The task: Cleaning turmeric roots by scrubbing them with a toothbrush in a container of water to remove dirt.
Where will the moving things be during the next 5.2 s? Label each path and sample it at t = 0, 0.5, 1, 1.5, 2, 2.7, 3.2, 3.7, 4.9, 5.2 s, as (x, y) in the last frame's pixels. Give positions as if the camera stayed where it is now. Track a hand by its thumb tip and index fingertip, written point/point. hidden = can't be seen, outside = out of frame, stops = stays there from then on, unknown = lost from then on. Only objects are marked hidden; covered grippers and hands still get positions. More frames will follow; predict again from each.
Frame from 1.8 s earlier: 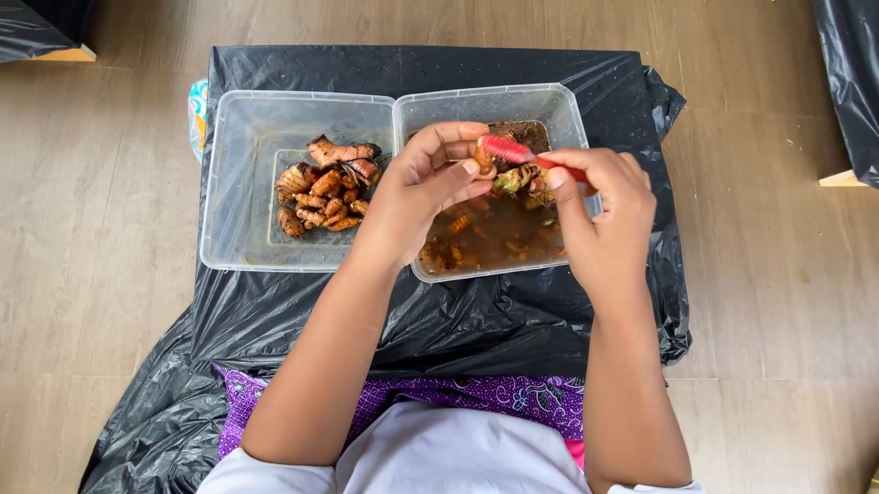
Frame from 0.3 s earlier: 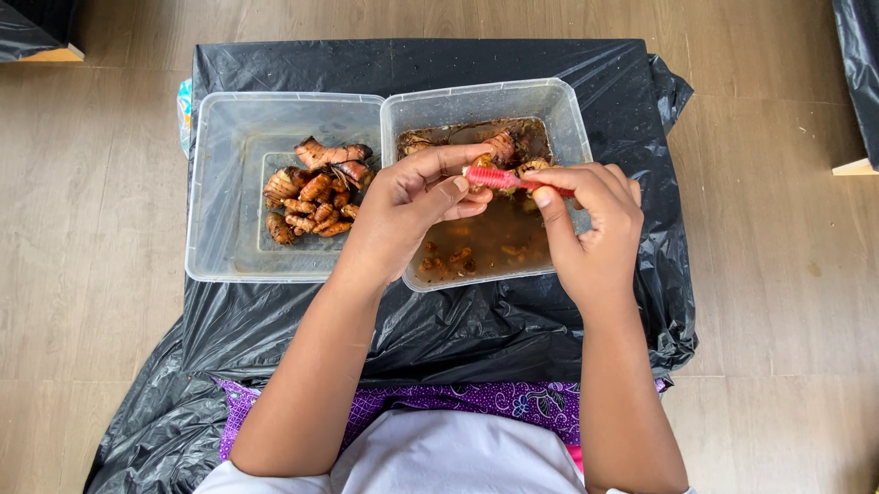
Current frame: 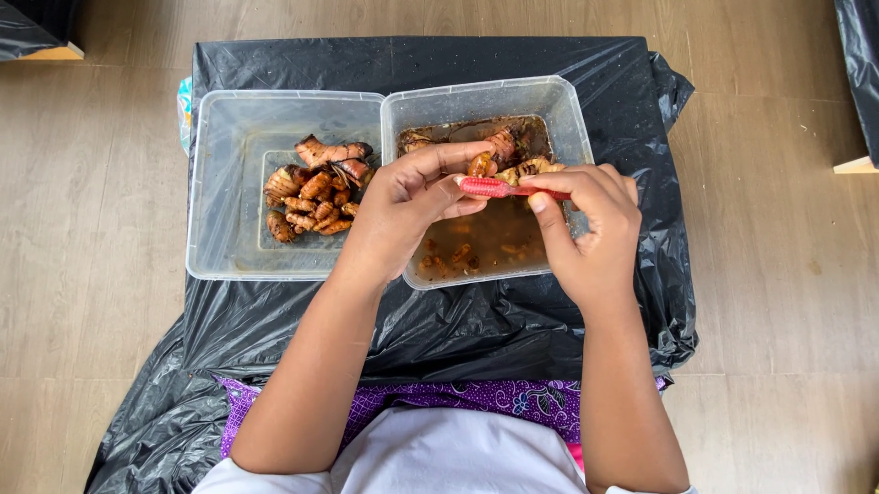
red toothbrush: (537, 191) (539, 188) (539, 185) (542, 183) (550, 172) (547, 180) (549, 173) (542, 192) (539, 187) (544, 183)
left hand: (463, 180)/(483, 147) (457, 183)/(481, 151) (458, 184)/(478, 149) (462, 191)/(481, 152) (465, 200)/(483, 162) (480, 198)/(487, 157) (488, 200)/(486, 151) (486, 198)/(482, 140) (481, 199)/(480, 143) (478, 197)/(482, 140)
right hand: (530, 188)/(523, 183) (531, 187)/(525, 181) (532, 182)/(527, 174) (535, 181)/(528, 173) (544, 170)/(538, 160) (537, 176)/(530, 168) (541, 170)/(534, 163) (533, 190)/(524, 182) (529, 188)/(523, 178) (535, 182)/(529, 174)

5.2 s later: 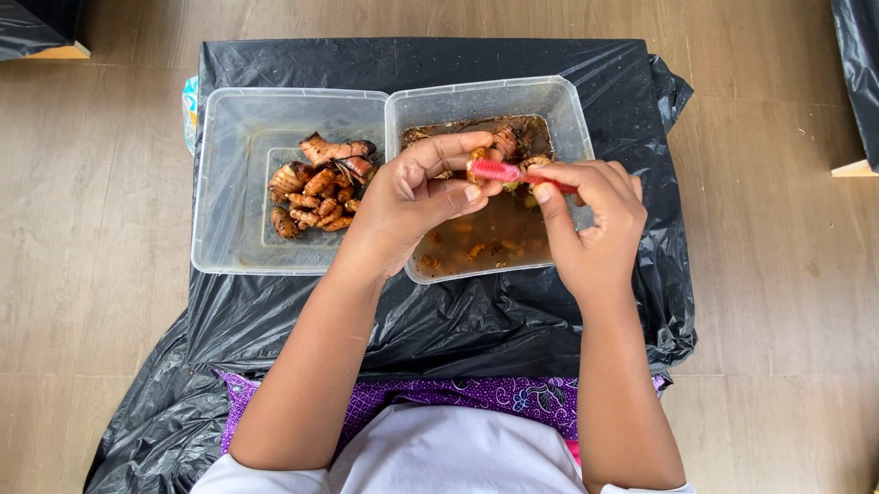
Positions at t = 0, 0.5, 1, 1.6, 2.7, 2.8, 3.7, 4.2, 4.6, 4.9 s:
left hand: (478, 194)/(483, 138) (472, 188)/(480, 134) (465, 187)/(479, 140) (462, 190)/(485, 146) (462, 181)/(497, 136) (463, 183)/(493, 135) (458, 177)/(485, 133) (462, 177)/(490, 124) (459, 183)/(490, 133) (464, 187)/(498, 137)

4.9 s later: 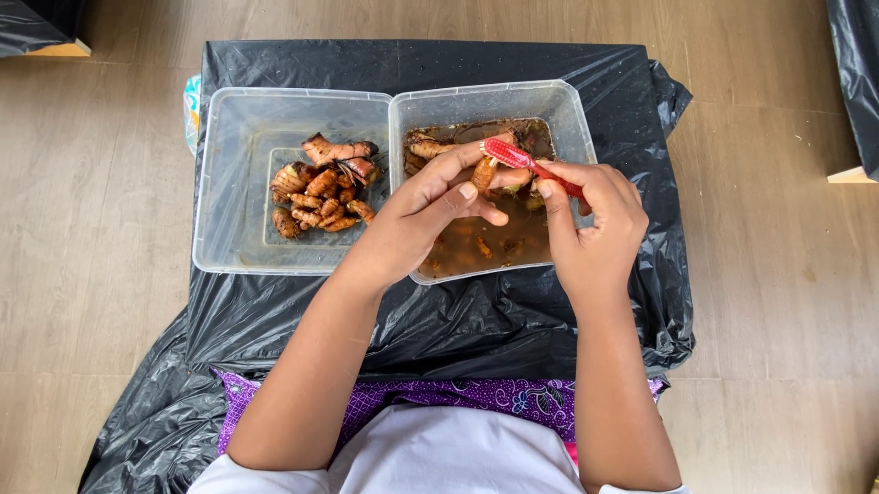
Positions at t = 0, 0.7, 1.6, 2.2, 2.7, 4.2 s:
red toothbrush: (552, 176) (543, 191) (542, 184) (539, 193) (539, 193) (551, 178)
small orange turmeric root: (483, 173) (481, 164) (467, 157) (477, 160) (490, 162) (474, 174)
left hand: (469, 187)/(503, 137) (469, 179)/(496, 133) (464, 175)/(482, 126) (475, 185)/(482, 135) (476, 182)/(488, 142) (486, 194)/(474, 163)
right hand: (540, 176)/(539, 169) (528, 190)/(527, 179) (531, 183)/(530, 173) (527, 191)/(528, 178) (529, 191)/(528, 181) (541, 175)/(539, 167)

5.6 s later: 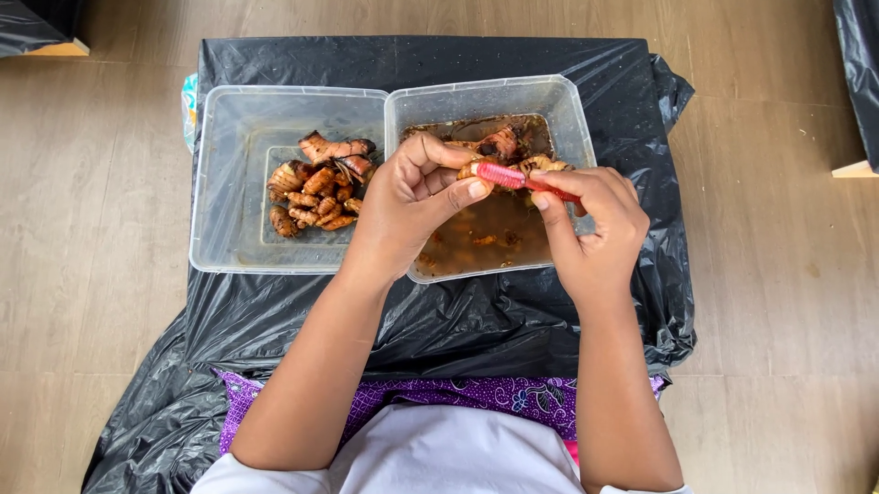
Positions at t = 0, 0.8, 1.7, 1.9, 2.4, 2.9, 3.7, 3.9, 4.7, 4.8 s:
red toothbrush: (547, 189) (544, 191) (551, 179) (551, 177) (553, 176) (551, 178) (561, 166) (547, 185) (555, 169) (553, 175)
left hand: (485, 189)/(466, 163) (479, 186)/(474, 148) (477, 181)/(470, 150) (476, 180)/(466, 150) (472, 172)/(465, 148) (457, 160)/(475, 144) (461, 166)/(472, 143) (465, 171)/(470, 142) (474, 182)/(460, 98) (475, 182)/(459, 99)
right hand: (534, 187)/(535, 177) (527, 187)/(532, 177) (539, 176)/(540, 168) (538, 172)/(540, 165) (540, 172)/(542, 164) (542, 176)/(541, 168) (549, 170)/(546, 158) (536, 188)/(527, 177) (548, 172)/(538, 162) (545, 177)/(535, 166)

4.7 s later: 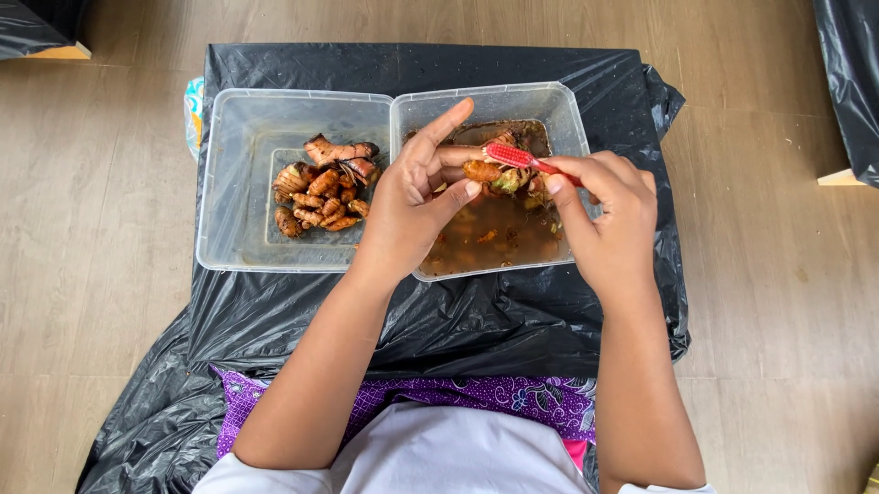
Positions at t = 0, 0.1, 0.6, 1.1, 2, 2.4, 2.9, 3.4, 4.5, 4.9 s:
red toothbrush: (555, 172) (553, 178) (543, 183) (545, 183) (571, 208) (568, 197) (555, 217) stops
small orange turmeric root: (482, 172) (483, 172) (486, 182) (489, 188) (484, 187) (482, 186) (490, 175) (502, 191) stops
left hand: (476, 184)/(463, 102) (477, 184)/(462, 103) (485, 198)/(469, 103) (484, 205)/(481, 118) (473, 230)/(471, 229) (480, 199)/(494, 158) (490, 183)/(486, 124) (495, 188)/(500, 145) (483, 191)/(489, 127) (486, 193)/(490, 127)
right hand: (548, 175)/(538, 164) (546, 180)/(535, 169) (537, 185)/(524, 175) (535, 186)/(526, 175) (555, 209)/(551, 206) (569, 205)/(563, 189) (559, 229)/(553, 203) (551, 228)/(545, 202) (552, 232)/(553, 203) (554, 232)/(555, 205)

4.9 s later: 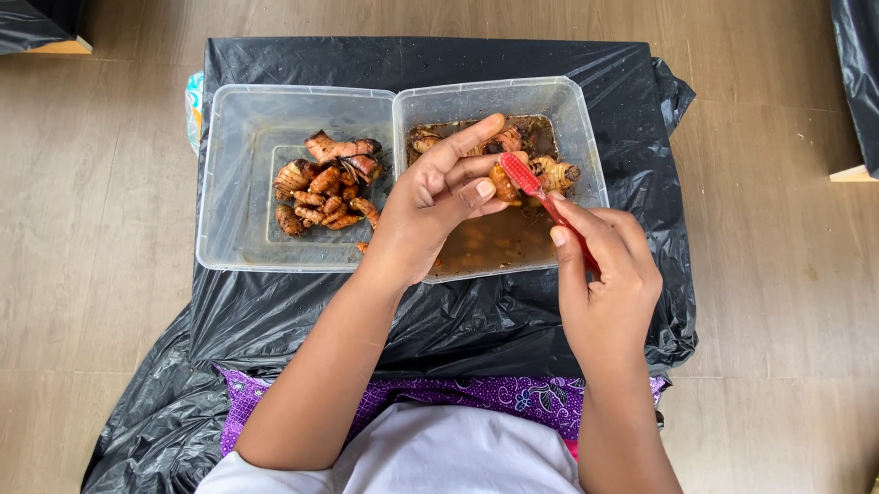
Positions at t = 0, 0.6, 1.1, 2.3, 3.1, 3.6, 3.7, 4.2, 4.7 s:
small orange turmeric root: (504, 184) (499, 179) (494, 160) (487, 165) (497, 179) (481, 176) (483, 177) (494, 184) (493, 159)
left hand: (490, 189)/(494, 121) (495, 180)/(494, 152) (491, 173)/(489, 133) (491, 183)/(485, 149) (501, 193)/(488, 158) (501, 193)/(473, 167) (507, 198)/(480, 170) (506, 202)/(488, 163) (488, 174)/(483, 111)
right hand: (560, 230)/(561, 202) (554, 226)/(551, 200) (557, 219)/(548, 195) (559, 224)/(547, 204) (558, 224)/(548, 204) (556, 231)/(545, 211) (557, 229)/(544, 210) (560, 226)/(545, 205) (552, 224)/(541, 203)

